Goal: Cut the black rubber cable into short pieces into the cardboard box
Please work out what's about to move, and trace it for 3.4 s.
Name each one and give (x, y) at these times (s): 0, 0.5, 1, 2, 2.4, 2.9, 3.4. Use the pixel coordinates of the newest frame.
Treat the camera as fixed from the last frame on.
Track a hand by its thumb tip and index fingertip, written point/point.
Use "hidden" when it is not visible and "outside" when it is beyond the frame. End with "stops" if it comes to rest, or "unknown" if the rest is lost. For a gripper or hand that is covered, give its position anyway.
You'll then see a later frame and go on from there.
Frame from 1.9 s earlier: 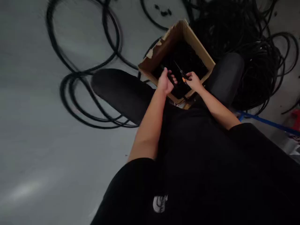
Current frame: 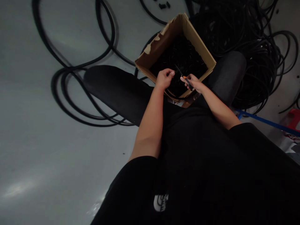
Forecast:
long black rubber cable: (170, 74) (171, 76) (173, 78) (175, 80) (171, 74) (173, 76) (175, 78)
left hand: (177, 71)/(173, 73) (176, 74)/(173, 76) (178, 76)/(172, 74) (178, 81)/(176, 78) (177, 74)/(171, 72) (181, 77)/(171, 74) (181, 80)/(176, 77)
right hand: (174, 75)/(185, 77) (175, 82)/(187, 79) (174, 81)/(183, 83) (174, 83)/(186, 82) (176, 80)/(185, 81) (175, 84)/(183, 83) (175, 80)/(187, 79)

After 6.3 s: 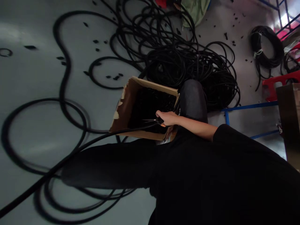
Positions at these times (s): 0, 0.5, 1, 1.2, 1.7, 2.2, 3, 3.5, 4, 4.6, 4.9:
black scissors with orange pivot: (157, 120) (156, 128) (162, 118) (164, 118) (163, 119) (164, 119) (166, 121) (165, 120) stops
long black rubber cable: hidden hidden (142, 123) (146, 124) (150, 122) (152, 122) (157, 124) (151, 122) (153, 121) stops
right hand: (162, 123)/(157, 119) (156, 134)/(155, 126) (153, 126)/(160, 116) (155, 126)/(160, 117) (153, 125)/(162, 118) (154, 126)/(161, 118) (160, 129)/(164, 123) unknown

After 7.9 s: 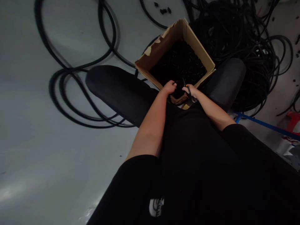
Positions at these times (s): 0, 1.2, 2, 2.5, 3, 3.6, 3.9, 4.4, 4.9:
left hand: (175, 85)/(177, 86) (177, 88)/(176, 84) stops

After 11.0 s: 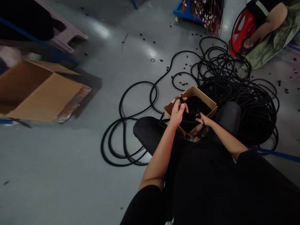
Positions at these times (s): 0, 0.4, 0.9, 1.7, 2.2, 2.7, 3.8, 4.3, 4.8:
black scissors with orange pivot: (202, 119) (197, 123) (199, 120) (198, 120) (198, 120) (198, 122) (197, 124) stops
long black rubber cable: (182, 102) (141, 93) (186, 120) (188, 119) (189, 121) (189, 123) stops
left hand: (188, 103)/(187, 100) (122, 85)/(129, 79) (188, 120)/(187, 120) (187, 119)/(189, 119) (188, 122)/(191, 121) (188, 124)/(189, 124) (190, 123)/(191, 125) (189, 124)/(189, 125) (192, 125)/(193, 127)
right hand: (195, 121)/(195, 118) (196, 127)/(196, 125) (196, 122)/(197, 120) (190, 122)/(196, 121) (190, 120)/(196, 121) (194, 124)/(197, 125) (191, 126)/(194, 124) (194, 128)/(196, 128) (192, 129)/(194, 126)

